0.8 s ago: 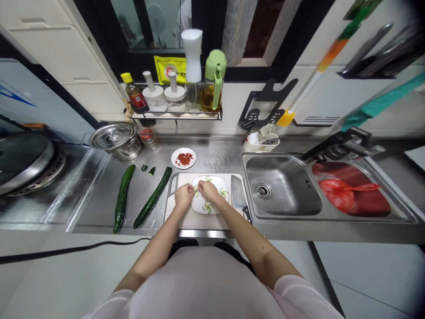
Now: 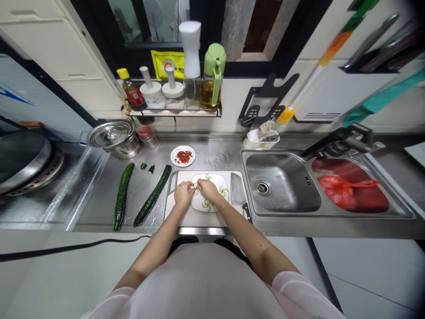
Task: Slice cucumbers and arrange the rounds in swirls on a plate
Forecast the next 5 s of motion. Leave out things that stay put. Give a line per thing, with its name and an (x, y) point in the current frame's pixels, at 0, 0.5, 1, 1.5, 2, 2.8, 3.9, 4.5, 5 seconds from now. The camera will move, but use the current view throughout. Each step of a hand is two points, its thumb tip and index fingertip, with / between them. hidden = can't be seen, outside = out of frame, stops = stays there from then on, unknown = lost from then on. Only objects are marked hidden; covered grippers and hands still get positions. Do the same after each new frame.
left hand: (192, 188)/(193, 186) (196, 187)/(195, 187) (196, 188)/(195, 187) (196, 188)/(195, 187) (196, 188)/(194, 186) (195, 188)/(194, 187) (181, 181)/(179, 178) (187, 196)/(186, 194) (186, 194)/(185, 193)
right hand: (198, 185)/(198, 186) (199, 185)/(199, 186) (200, 186)/(201, 186) (200, 186)/(202, 186) (201, 184)/(203, 185) (231, 189)/(230, 193) (232, 193)/(231, 195) (209, 175)/(209, 176) (195, 152)/(194, 153)

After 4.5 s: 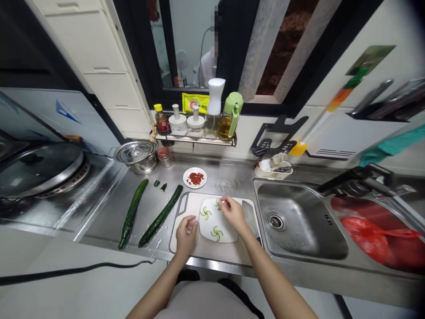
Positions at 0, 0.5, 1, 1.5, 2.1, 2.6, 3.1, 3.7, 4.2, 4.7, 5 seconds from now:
small red chili piece: hidden hidden hidden hidden (204, 177) (221, 199) (219, 203) stops
left hand: (196, 220)/(194, 218) (195, 218)/(194, 217) (190, 215)/(189, 214) (188, 214)/(186, 214) (191, 205)/(190, 203) (211, 200)/(210, 200) (215, 201)/(215, 203) stops
right hand: (220, 201)/(219, 202) (206, 175)/(205, 176) (200, 174)/(198, 174) (199, 173)/(197, 175) (205, 178)/(205, 179) (222, 202)/(221, 203) stops

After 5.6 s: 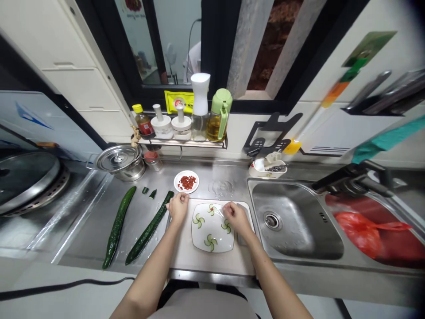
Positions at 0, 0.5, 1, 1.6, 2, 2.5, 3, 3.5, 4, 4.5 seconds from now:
small red chili piece: hidden hidden hidden hidden hidden (200, 197) (213, 210) (213, 212) (224, 225) (225, 225)
left hand: (187, 196)/(186, 196) (183, 186)/(184, 185) (185, 186)/(185, 185) (184, 188)/(185, 187) (183, 187)/(184, 188) (197, 197)/(199, 198) (209, 210)/(209, 211) (212, 215)/(212, 214) (221, 224)/(222, 225) (223, 223)/(224, 226)
right hand: (225, 208)/(225, 211) (228, 215)/(229, 219) (230, 217)/(231, 220) (230, 218)/(230, 221) (230, 219)/(230, 221) (221, 209)/(221, 211) (215, 212)/(215, 212) (225, 216)/(224, 217) (229, 225)/(228, 228) (229, 226)/(228, 228)

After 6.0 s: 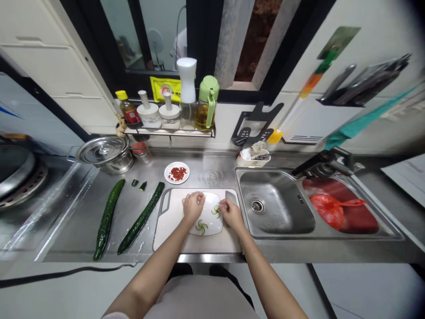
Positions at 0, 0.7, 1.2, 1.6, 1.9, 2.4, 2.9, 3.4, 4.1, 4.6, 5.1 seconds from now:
small red chili piece: hidden hidden hidden hidden hidden (177, 170) (189, 189) (198, 205) (197, 218) (199, 225) (200, 226)
left hand: (202, 197)/(202, 197) (173, 175)/(174, 174) (175, 174)/(174, 175) (175, 175)/(175, 175) (175, 176)/(175, 176) (177, 170)/(176, 169) (189, 188)/(188, 185) (195, 209)/(198, 203) (195, 220)/(196, 217) (197, 224)/(199, 222) (197, 225)/(199, 222)
right hand: (221, 205)/(220, 205) (218, 206)/(218, 207) (218, 205)/(219, 206) (219, 205)/(219, 206) (220, 207)/(220, 208) (216, 206)/(216, 208) (205, 198)/(204, 198) (200, 209)/(199, 209) (205, 223)/(204, 225) stops

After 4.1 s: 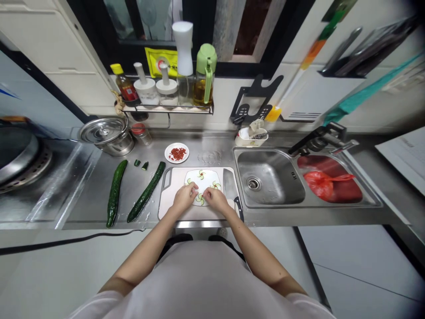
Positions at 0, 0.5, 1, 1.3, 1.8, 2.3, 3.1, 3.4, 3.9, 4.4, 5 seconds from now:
small red chili piece: (198, 190) (199, 196) stops
left hand: (196, 192)/(197, 189) (198, 196)/(200, 195) (198, 197)/(200, 195) (198, 197)/(200, 194) (198, 196)/(200, 194) (198, 195)/(201, 193) (192, 181)/(193, 179) (183, 168)/(183, 167) (176, 157)/(177, 155) (178, 155)/(180, 153) (179, 153)/(179, 153)
right hand: (205, 195)/(204, 196) (204, 197)/(204, 199) (204, 197)/(204, 200) (204, 197)/(204, 198) (204, 196)/(205, 198) (205, 195)/(204, 196) (207, 188)/(207, 189) (209, 184)/(209, 186) (211, 183)/(212, 186) (214, 183)/(216, 187) (216, 183)/(216, 187)

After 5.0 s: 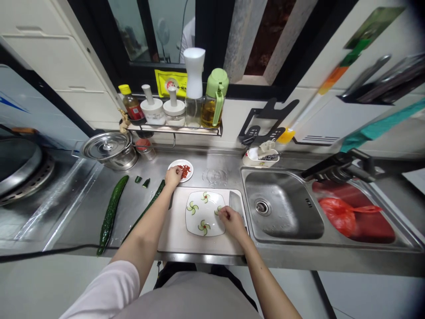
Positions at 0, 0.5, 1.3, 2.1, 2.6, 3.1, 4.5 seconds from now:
small red chili piece: (181, 169) (193, 187) (197, 197) (196, 200) (193, 206) stops
left hand: (181, 172)/(182, 172) (194, 187)/(191, 185) (199, 201)/(195, 198) (187, 198)/(186, 197) (187, 206)/(188, 204) stops
right hand: (220, 212)/(221, 216) (211, 200)/(211, 202) (200, 198)/(198, 200) (199, 201)/(197, 202) (195, 205)/(194, 206) stops

